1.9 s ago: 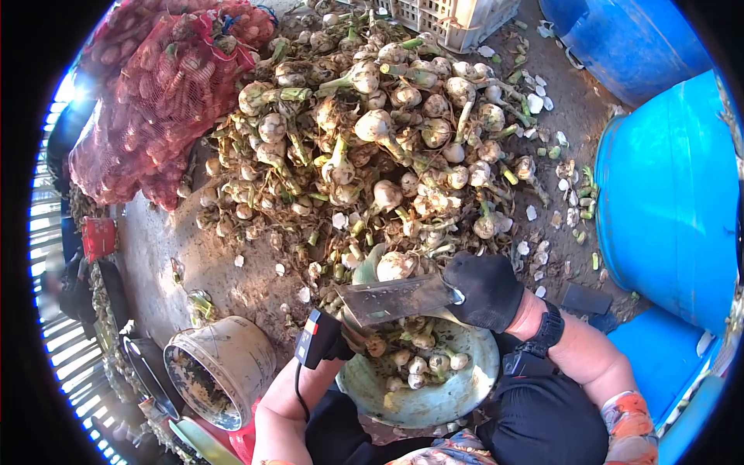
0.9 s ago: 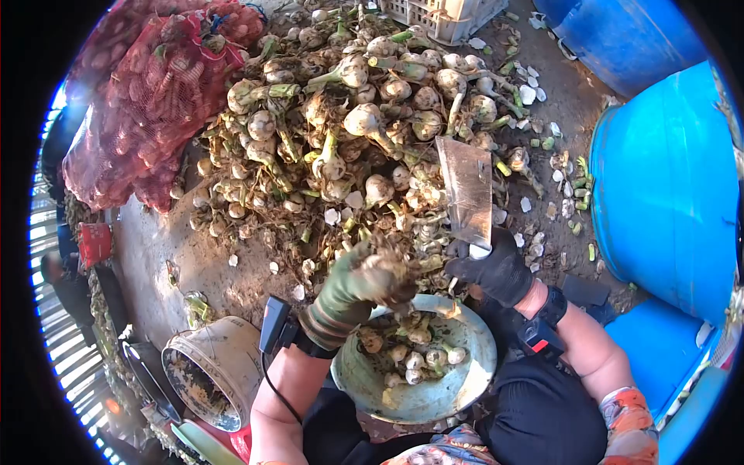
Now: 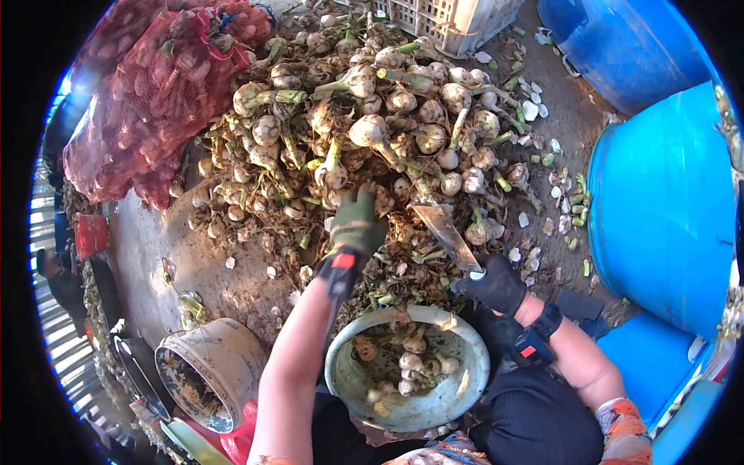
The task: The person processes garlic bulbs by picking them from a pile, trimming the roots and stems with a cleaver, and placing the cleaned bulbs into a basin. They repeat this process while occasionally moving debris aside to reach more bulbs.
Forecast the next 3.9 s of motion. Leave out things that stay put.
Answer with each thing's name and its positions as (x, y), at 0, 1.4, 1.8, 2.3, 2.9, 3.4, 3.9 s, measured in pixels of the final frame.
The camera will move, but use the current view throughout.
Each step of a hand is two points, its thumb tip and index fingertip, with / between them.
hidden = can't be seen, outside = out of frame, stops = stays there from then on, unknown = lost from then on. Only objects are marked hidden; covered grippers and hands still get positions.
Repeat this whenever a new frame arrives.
metal cleaver: (446, 236) (453, 230) (458, 229) (483, 229) (464, 234) (443, 262) (404, 304)
large white garlic bulb: (379, 200) (398, 293) (382, 270) (397, 319) hidden hidden hidden
dirty garlic bulb: hidden hidden hidden hidden hidden (406, 251) (409, 281)
left hand: (388, 219)/(373, 192) (427, 322)/(427, 273) (356, 289)/(412, 252) (411, 301)/(413, 293) (432, 247)/(421, 225) (403, 271)/(401, 249) (399, 293)/(409, 278)
right hand: (459, 285)/(461, 270) (468, 272)/(469, 264) (443, 309)/(438, 280) (466, 285)/(470, 275) (467, 286)/(475, 275) (466, 282)/(472, 272) (451, 311)/(456, 297)

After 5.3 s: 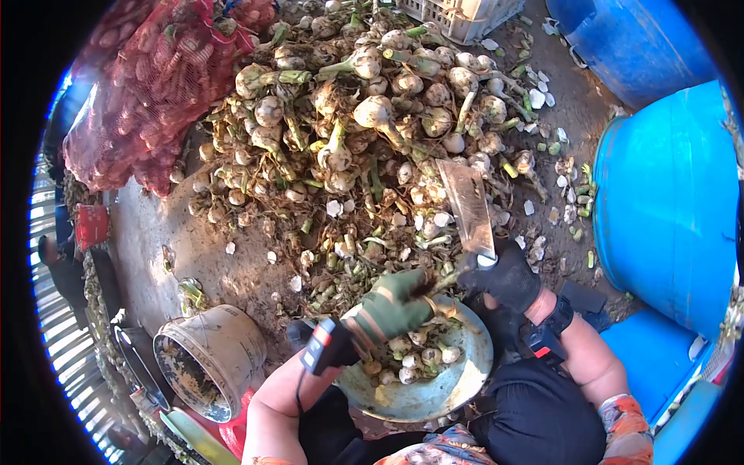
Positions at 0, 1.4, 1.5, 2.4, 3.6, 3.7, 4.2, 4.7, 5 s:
metal cleaver: (466, 207) (484, 207) (483, 208) (457, 222) (461, 233) (459, 225) (489, 198) (430, 268) (490, 218)
small garlic bulb: hidden hidden hidden (377, 219) (396, 235) (397, 229) (392, 261) (365, 265) (427, 319)
left hand: (424, 305)/(430, 288) (392, 243)/(389, 211) (404, 250)/(389, 212) (386, 220)/(376, 198) (386, 237)/(416, 241) (379, 235)/(415, 226) (412, 271)/(405, 277) (368, 281)/(373, 242) (426, 299)/(425, 254)
right hand: (464, 279)/(466, 263) (484, 262)/(487, 245) (482, 262)/(486, 247) (469, 270)/(473, 258) (452, 298)/(462, 285) (441, 305)/(450, 289) (463, 273)/(468, 259) (465, 296)/(468, 288) (499, 266)/(502, 261)

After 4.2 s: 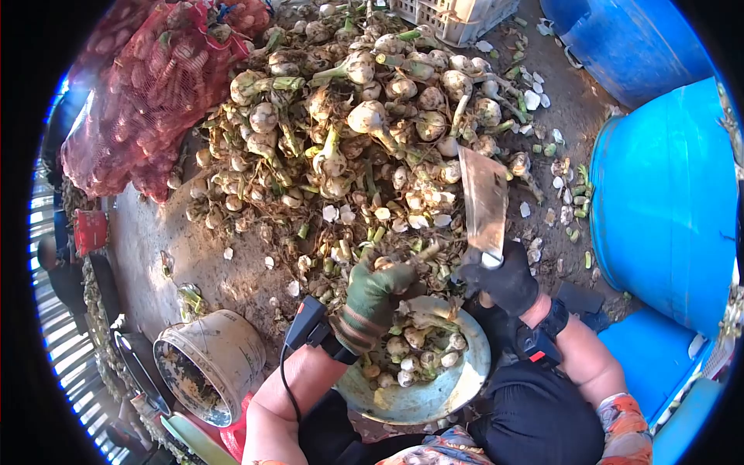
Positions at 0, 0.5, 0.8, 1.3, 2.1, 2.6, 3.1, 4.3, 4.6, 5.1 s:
metal cleaver: (484, 202) (426, 272) (486, 221) (483, 208) (495, 206) (466, 220) (399, 282) (473, 218) (461, 225) (470, 229)
small garlic bulb: (387, 266) (360, 271) (422, 324) hidden hidden hidden hidden hidden hidden hidden
white garlic bulb: (400, 178) (400, 178) (400, 178) (405, 190) (388, 215) (379, 228) (398, 248) (406, 273) (405, 306) hidden
left hand: (406, 276)/(400, 282) (363, 287)/(367, 248) (421, 304)/(419, 259) (434, 233)/(428, 209) (394, 233)/(404, 212) (389, 248)/(373, 216) (365, 228)/(409, 241) (408, 286)/(419, 252) (418, 303)/(422, 270) (422, 274)/(429, 249)
right hand: (458, 277)/(463, 263) (461, 300)/(464, 292) (495, 270)/(498, 264) (486, 264)/(489, 253) (494, 260)/(498, 254) (475, 270)/(478, 258) (453, 291)/(460, 278) (454, 295)/(451, 257) (465, 287)/(472, 277) (481, 282)/(485, 271)

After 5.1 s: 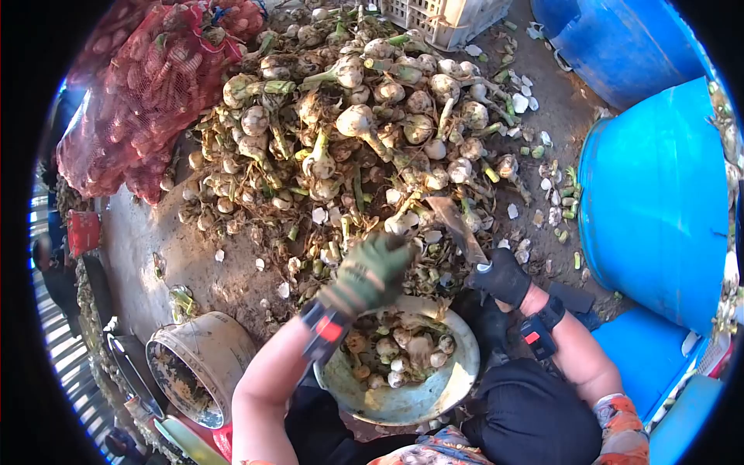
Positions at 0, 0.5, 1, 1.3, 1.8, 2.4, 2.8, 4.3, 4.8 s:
metal cleaver: (457, 230) (474, 221) (395, 291) (394, 296) (458, 255) (473, 207) (426, 271) (410, 279) (441, 237)
dirty garlic bulb: (387, 244) (381, 242) (392, 266) (393, 269) (407, 326) (392, 274) (372, 277) hidden hidden
garlic bulb with pale stem: (398, 224) (398, 224) (398, 224) (398, 224) (398, 224) (398, 224) (398, 224) (410, 247) (442, 312)
left hand: (409, 274)/(416, 249) (386, 250)/(375, 230) (391, 252)/(412, 257) (392, 287)/(401, 269) (420, 358)/(427, 311) (390, 281)/(411, 262) (380, 272)/(395, 261) (372, 233)/(419, 237) (440, 285)/(451, 288)
right hand: (468, 282)/(472, 271) (475, 275)/(478, 267) (443, 301)/(448, 288) (439, 306)/(446, 291) (467, 272)/(469, 263) (454, 282)/(453, 262) (445, 304)/(449, 291) (458, 281)/(461, 274) (472, 266)/(472, 257)

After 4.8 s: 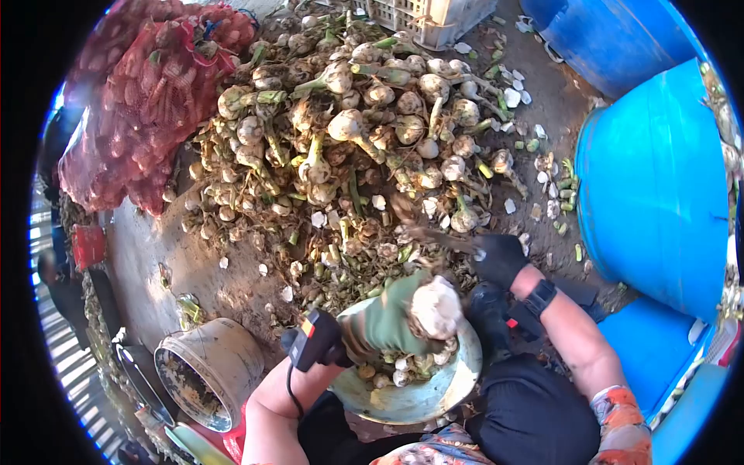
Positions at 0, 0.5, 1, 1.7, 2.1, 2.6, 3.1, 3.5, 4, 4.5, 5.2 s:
metal cleaver: (437, 235) (468, 208) (448, 230) hidden hidden hidden hidden (628, 370) (639, 361) (644, 326) (640, 348)
garlic bulb with pale stem: (435, 308) (383, 247) (387, 293) hidden hidden hidden hidden hidden hidden hidden hidden
left hand: (431, 282)/(444, 284) (348, 249)/(397, 229) (391, 283)/(405, 259) (303, 367)/(302, 352) outside outside outside unknown
right hand: (469, 262)/(469, 254) (444, 293)/(445, 252) (448, 280)/(451, 271) (498, 286)/(505, 261) (544, 346)/(557, 333) (568, 384)/(575, 365) (580, 398)/(584, 384) (591, 400)/(601, 384) (599, 393)/(609, 385) (593, 376)/(606, 351) (578, 377)/(584, 362)

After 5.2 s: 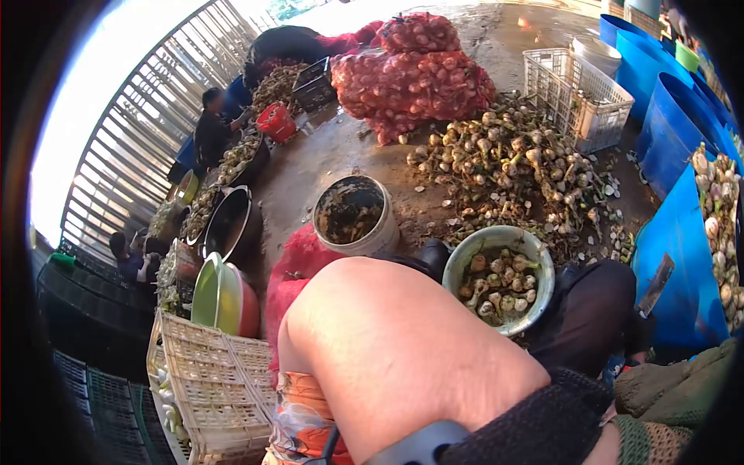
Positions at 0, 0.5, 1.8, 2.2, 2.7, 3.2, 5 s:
metal cleaver: (654, 285) (653, 287) (641, 217) (619, 200) (597, 186) (595, 195) (556, 204)
large garlic bulb with long stem: hidden hidden hidden hidden (535, 154) (535, 154) (574, 169)
left hand: (420, 412)/(435, 401) (473, 410)/(484, 398) (571, 252)/(577, 226) (565, 191)/(566, 180) (551, 199)/(549, 197) (547, 187)/(542, 188) (564, 196)/(569, 197)
right hand: (614, 303)/(618, 302) (614, 312)/(619, 301) (628, 249)/(633, 249) (617, 173)/(627, 170) (594, 202)/(600, 205) (590, 208)/(593, 209) (572, 215)/(576, 209)

